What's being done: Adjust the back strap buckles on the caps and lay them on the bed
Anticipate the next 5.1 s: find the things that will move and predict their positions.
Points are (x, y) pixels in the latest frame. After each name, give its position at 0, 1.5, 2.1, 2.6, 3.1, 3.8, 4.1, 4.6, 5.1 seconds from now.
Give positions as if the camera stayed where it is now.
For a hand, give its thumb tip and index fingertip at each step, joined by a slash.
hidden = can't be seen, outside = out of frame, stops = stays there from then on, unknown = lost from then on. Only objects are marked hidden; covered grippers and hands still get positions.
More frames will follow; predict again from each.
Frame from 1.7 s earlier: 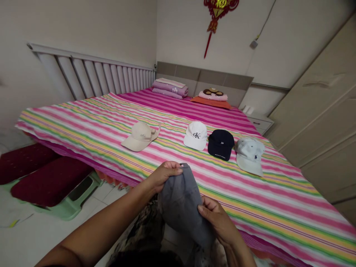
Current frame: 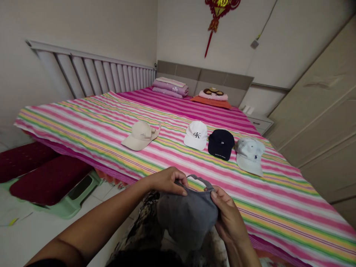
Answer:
gray baseball cap: (188, 215) (185, 229) (184, 231) (183, 234) (183, 235) (181, 236) (181, 235) (181, 234) (186, 231)
left hand: (187, 195)/(188, 192) (188, 186)/(188, 185) (192, 191)/(195, 190) (194, 195)/(195, 193) (194, 196)/(194, 193) (194, 199)/(193, 195) (193, 198)/(193, 194) (193, 197)/(192, 193) (193, 194)/(192, 189)
right hand: (210, 192)/(207, 190) (228, 202)/(222, 202) (208, 198)/(203, 203) (202, 198)/(202, 205) (200, 198)/(200, 205) (199, 197)/(199, 201) (198, 195)/(196, 202) (199, 195)/(197, 191) (195, 197)/(194, 193)

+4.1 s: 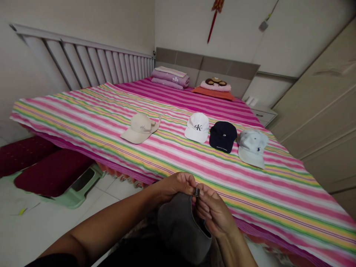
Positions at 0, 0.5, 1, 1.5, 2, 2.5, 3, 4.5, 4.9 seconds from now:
gray baseball cap: (182, 227) (182, 225) (187, 223) (188, 219) (190, 219) (190, 221) (189, 222) (190, 226) (187, 227)
left hand: (194, 191)/(194, 186) (194, 190)/(193, 186) (195, 187)/(193, 182) (199, 185)/(193, 189) (193, 180)/(187, 184) (200, 190)/(197, 193) (193, 187)/(192, 184) (200, 200)/(199, 192) (200, 198)/(198, 197)
right hand: (199, 188)/(198, 194) (200, 187)/(198, 184) (196, 190)/(195, 186) (198, 192)/(198, 189) (202, 196)/(202, 194) (197, 196)/(201, 195) (208, 195)/(209, 205) (205, 187)/(204, 192) (206, 189)/(207, 194)

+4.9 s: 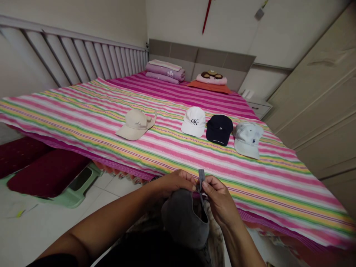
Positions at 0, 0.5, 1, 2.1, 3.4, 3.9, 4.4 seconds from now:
left hand: (197, 190)/(195, 189) (199, 191)/(199, 191) (199, 193)/(197, 192) (203, 197)/(201, 192) stops
right hand: (203, 182)/(204, 186) (209, 179)/(209, 187) (201, 188)/(209, 195) (204, 191)/(207, 198) (205, 192)/(209, 195) (205, 193)/(209, 196) (204, 197)/(207, 198)

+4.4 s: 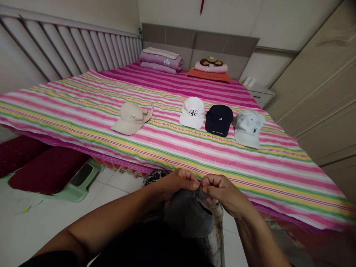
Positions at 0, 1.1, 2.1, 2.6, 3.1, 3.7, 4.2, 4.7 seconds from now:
left hand: (199, 187)/(198, 186) (197, 181)/(195, 181) (189, 170)/(186, 175) (194, 180)/(194, 179) (194, 181)/(196, 176) (194, 181)/(198, 174) (195, 184)/(198, 175) (195, 181)/(197, 173)
right hand: (202, 189)/(205, 190) (198, 182)/(199, 180) (195, 184)/(198, 187) (199, 182)/(200, 190) (198, 180)/(200, 187) (199, 177)/(199, 182) (198, 177)/(199, 183) (200, 178)/(201, 179)

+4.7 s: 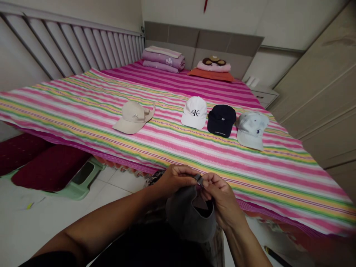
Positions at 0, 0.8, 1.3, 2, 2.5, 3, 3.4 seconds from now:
gray baseball cap: (190, 213) (189, 213) (189, 213) (189, 213) (187, 212) (192, 200) (196, 195)
left hand: (197, 182)/(199, 174) (198, 185)/(201, 177) (197, 186)/(202, 168) (196, 185)/(202, 169) (191, 182)/(195, 170) (190, 164)/(193, 169) (177, 162)/(184, 167)
right hand: (202, 180)/(204, 180) (200, 182)/(202, 176) (199, 184)/(197, 176) (196, 186)/(195, 175) (196, 186)/(194, 179) (203, 174)/(197, 181) (221, 164)/(215, 165)

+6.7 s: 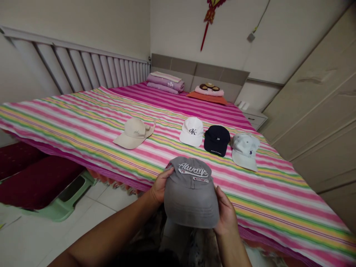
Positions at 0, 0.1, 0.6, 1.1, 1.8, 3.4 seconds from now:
gray baseball cap: (191, 191) (191, 192) (197, 202) (189, 204) (185, 206) (172, 164)
left hand: (176, 169)/(188, 171) (176, 168)/(189, 170) (178, 175)/(191, 180) (176, 173)/(189, 175) (164, 175)/(176, 174) (158, 172)/(157, 170)

